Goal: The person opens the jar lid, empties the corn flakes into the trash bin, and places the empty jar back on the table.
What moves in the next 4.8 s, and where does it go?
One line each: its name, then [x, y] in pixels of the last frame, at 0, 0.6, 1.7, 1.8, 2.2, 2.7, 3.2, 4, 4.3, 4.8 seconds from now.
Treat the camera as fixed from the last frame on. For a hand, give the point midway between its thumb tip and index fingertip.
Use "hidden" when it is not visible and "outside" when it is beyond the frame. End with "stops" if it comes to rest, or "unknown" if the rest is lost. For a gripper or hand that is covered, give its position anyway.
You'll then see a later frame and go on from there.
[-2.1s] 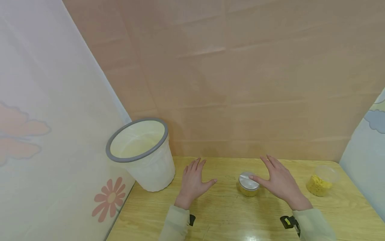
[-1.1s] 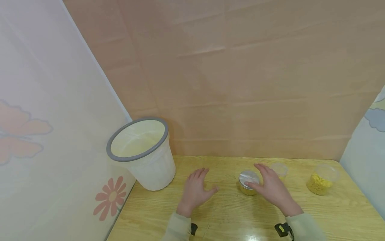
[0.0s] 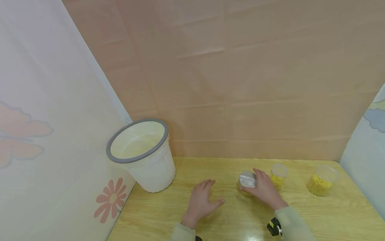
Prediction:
clear plastic jar: [247, 188] [247, 188] [238, 186] [237, 187] [231, 194] [226, 192] [226, 193] [232, 180] stops
silver metal jar lid: [248, 180] [249, 181] [238, 180] [237, 181] [233, 183] [228, 187] [227, 187] [233, 171] [234, 170] [235, 174]
left hand: [223, 192] [226, 195] [231, 193] [232, 193] [239, 193] [235, 192] [236, 192] [243, 179] [244, 177] [246, 182]
right hand: [252, 181] [252, 184] [240, 183] [238, 184] [233, 187] [227, 190] [225, 190] [231, 173] [232, 171] [232, 175]

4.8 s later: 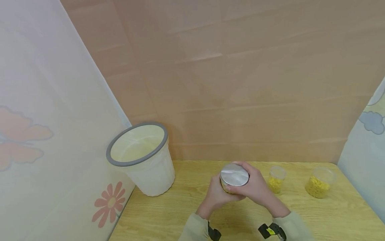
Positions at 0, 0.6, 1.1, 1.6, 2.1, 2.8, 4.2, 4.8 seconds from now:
right hand: [231, 177] [237, 178] [243, 175] [235, 180] [234, 179] [245, 175] [240, 178] [241, 179]

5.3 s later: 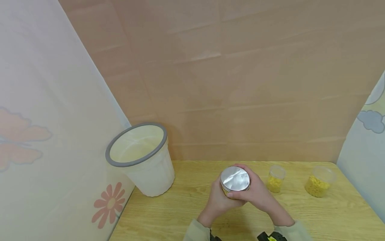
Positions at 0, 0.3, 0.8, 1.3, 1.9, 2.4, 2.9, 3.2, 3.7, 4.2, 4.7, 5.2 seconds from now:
clear plastic jar: [233, 187] [232, 187] [229, 187] [233, 187] [233, 187] [233, 189] [228, 185] [224, 183] [219, 181] [210, 181] [203, 180] [190, 177]
silver metal jar lid: [235, 179] [232, 178] [230, 177] [234, 179] [235, 177] [244, 175] [252, 173] [256, 171] [254, 171] [249, 171] [244, 175] [242, 179]
left hand: [246, 187] [244, 186] [242, 185] [244, 186] [245, 186] [246, 190] [240, 188] [236, 187] [230, 184] [221, 182] [214, 182] [201, 178]
right hand: [234, 182] [238, 179] [243, 178] [235, 181] [238, 180] [247, 178] [255, 175] [259, 174] [256, 173] [253, 172] [245, 176] [242, 180]

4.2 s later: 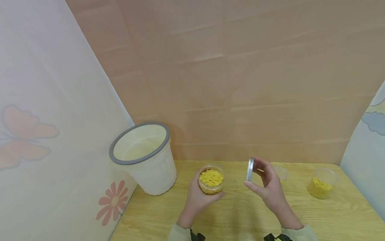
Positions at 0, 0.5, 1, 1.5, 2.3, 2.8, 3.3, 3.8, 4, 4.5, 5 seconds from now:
clear plastic jar: [211, 180] [204, 179] [191, 176] [179, 172] [152, 167] [141, 163] [130, 160] [126, 156] [128, 154] stops
silver metal jar lid: [250, 171] [244, 176] [243, 179] [241, 181] [241, 182] [241, 183] stops
left hand: [222, 182] [215, 182] [202, 177] [184, 173] [156, 166] [143, 163] [131, 160] [128, 155] stops
right hand: [253, 173] [246, 176] [243, 180] [240, 182] [240, 184] stops

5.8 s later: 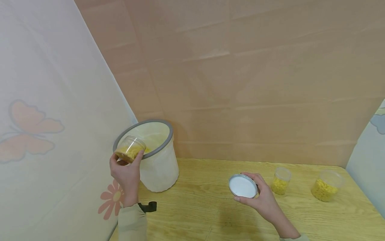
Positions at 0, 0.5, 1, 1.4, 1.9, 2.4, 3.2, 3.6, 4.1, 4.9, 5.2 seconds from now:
left hand: [131, 151] [131, 151] [132, 152] [132, 151] [131, 151] [131, 149] [130, 151] [131, 150] [130, 149] [132, 144] [132, 143]

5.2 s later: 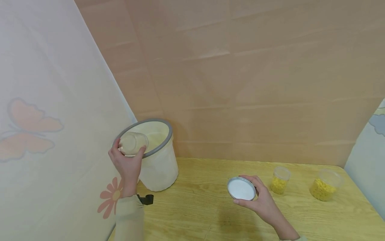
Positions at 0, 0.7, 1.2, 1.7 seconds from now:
clear plastic jar: [134, 143] [133, 141] [133, 143] [144, 146]
left hand: [131, 143] [132, 142] [132, 143] [146, 148]

